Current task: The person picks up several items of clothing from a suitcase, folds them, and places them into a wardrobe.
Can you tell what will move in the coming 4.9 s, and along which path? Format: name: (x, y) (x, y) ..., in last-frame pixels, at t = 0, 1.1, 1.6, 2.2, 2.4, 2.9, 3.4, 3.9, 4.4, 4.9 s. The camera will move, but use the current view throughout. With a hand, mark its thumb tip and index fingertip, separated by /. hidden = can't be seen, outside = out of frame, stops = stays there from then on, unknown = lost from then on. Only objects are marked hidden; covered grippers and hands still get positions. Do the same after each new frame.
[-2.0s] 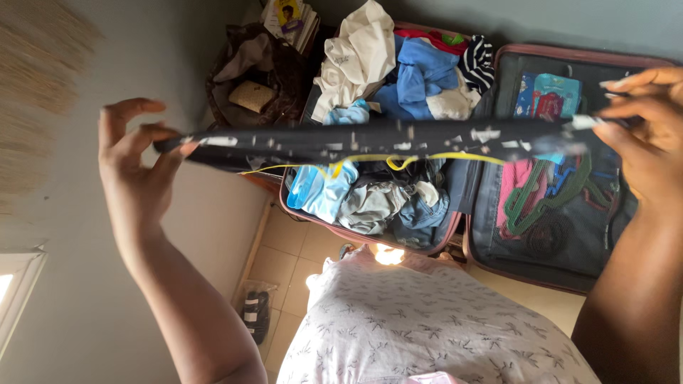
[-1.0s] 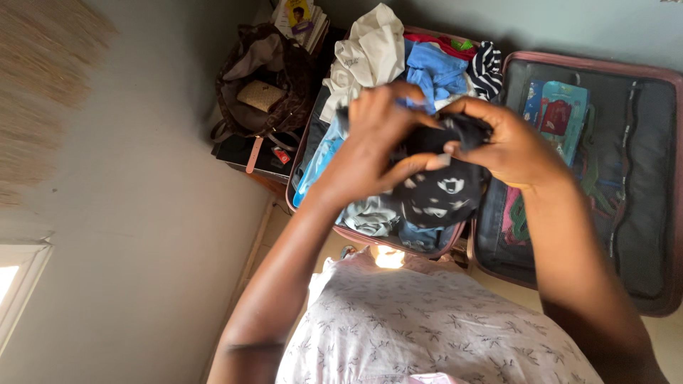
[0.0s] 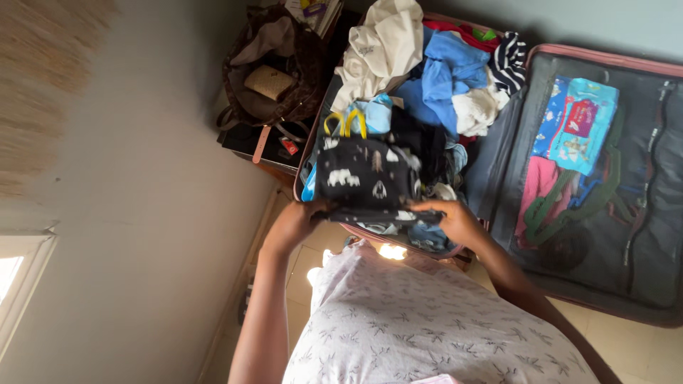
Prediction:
black printed garment with yellow straps: (369, 179) (365, 172) (393, 169) (548, 264) (633, 348) outside outside outside outside outside
left hand: (327, 216)/(332, 204) (333, 169)/(321, 176) (383, 168)/(388, 162) (556, 261)/(572, 250) (651, 343)/(658, 340) outside outside outside outside outside
right hand: (437, 219)/(413, 206) (382, 205)/(379, 167) (394, 192)/(413, 157) (546, 283)/(558, 267) (619, 361)/(641, 347) outside outside outside outside outside

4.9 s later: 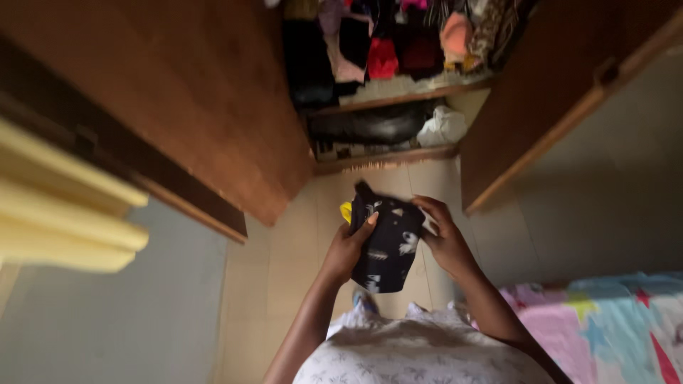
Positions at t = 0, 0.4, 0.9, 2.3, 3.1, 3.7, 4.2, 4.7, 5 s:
black printed garment with yellow straps: (385, 241) (386, 103) (383, 65) (362, 34) (345, 41) (345, 41) (351, 41) (333, 9) (333, 9)
left hand: (373, 217)/(376, 222) (378, 111)/(386, 119) (382, 83)/(382, 82) (355, 35)/(342, 34) (335, 38)/(334, 35) (332, 37)/(329, 37) (347, 42)/(341, 30) (334, 55)/(324, 35) (327, 61)/(312, 42)
right hand: (414, 228)/(410, 203) (406, 115)/(406, 103) (398, 74)/(398, 66) (370, 49)/(371, 43) (358, 54)/(363, 44) (359, 61)/(363, 49) (347, 41)/(348, 23) (348, 45)/(343, 22) (331, 61)/(318, 38)

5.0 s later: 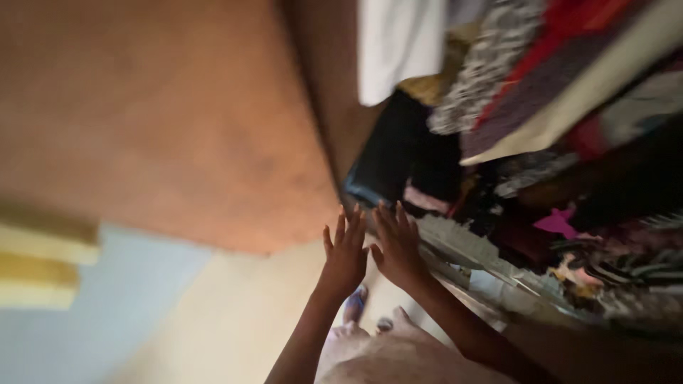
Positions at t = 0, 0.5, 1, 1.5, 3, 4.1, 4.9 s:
left hand: (366, 251)/(362, 217) outside outside outside unknown
right hand: (374, 249)/(378, 212) outside outside outside unknown

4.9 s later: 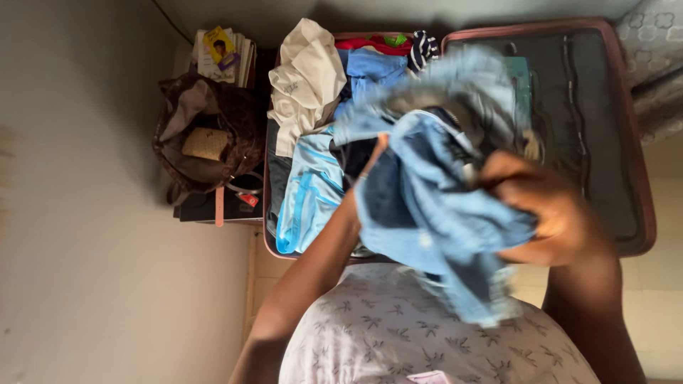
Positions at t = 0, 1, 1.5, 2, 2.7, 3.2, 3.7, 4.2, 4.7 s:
light blue ripped jeans: (438, 187) (414, 182) (376, 209) (377, 211) (354, 211) (357, 210) (364, 211) stops
left hand: (401, 145)/(419, 141) (346, 163)/(317, 184) (413, 198)/(387, 196) (385, 188)/(393, 181) (401, 203)/(371, 179) (395, 207)/(385, 203) (405, 213)/(399, 202) (360, 187)/(342, 190) (350, 192)/(350, 186)
right hand: (493, 249)/(494, 193) (510, 143)/(512, 143) (432, 218)/(427, 203) (430, 212)/(426, 202) (408, 256)/(394, 245) (417, 274)/(399, 256) (411, 212)/(407, 217) (412, 213)/(418, 219) (419, 201)/(410, 204)

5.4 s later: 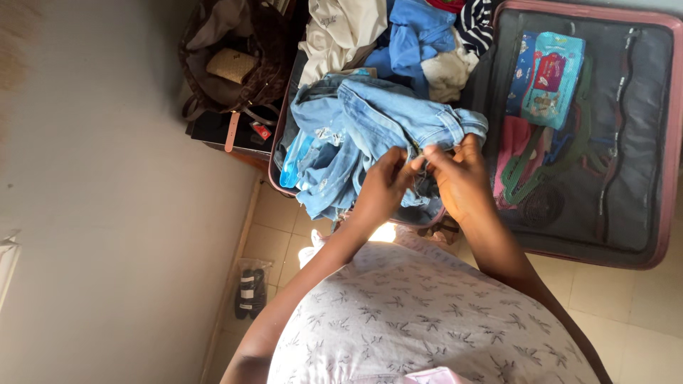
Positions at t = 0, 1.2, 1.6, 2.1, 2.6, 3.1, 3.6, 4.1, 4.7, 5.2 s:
light blue ripped jeans: (368, 139) (371, 136) (365, 133) (363, 132) (361, 131) (360, 131) (356, 135) (409, 160) (390, 183) (234, 231)
left hand: (422, 165)/(410, 173) (419, 165)/(414, 164) (427, 161)/(420, 158) (429, 157)/(419, 156) (422, 155)/(411, 156) (425, 161)/(413, 160) (424, 157)/(413, 157) (448, 61)/(439, 32) (426, 127)/(435, 128) outside
right hand: (436, 148)/(449, 142) (424, 165)/(432, 164) (421, 163)/(437, 152) (429, 161)/(439, 158) (427, 161)/(419, 163) (426, 160)/(418, 165) (434, 157)/(421, 163) (507, 158)/(483, 143) (454, 216)/(444, 213) (380, 178)/(365, 166)

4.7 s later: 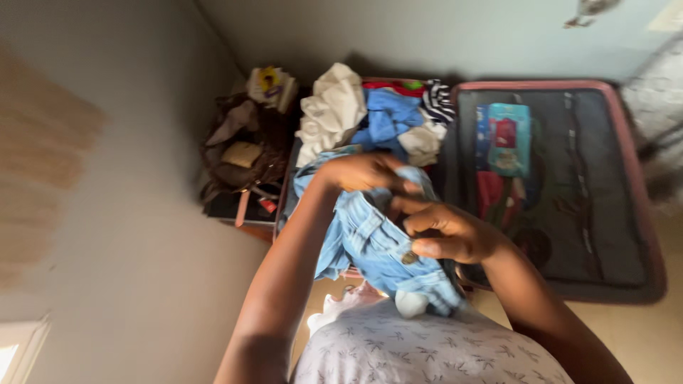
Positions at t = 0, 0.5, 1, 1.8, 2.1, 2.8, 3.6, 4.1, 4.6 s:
light blue ripped jeans: (374, 235) (238, 271) outside outside outside outside outside outside outside
left hand: (400, 186)/(410, 187) outside unknown
right hand: (422, 253)/(419, 254) (351, 224)/(339, 217) outside outside outside outside outside outside outside

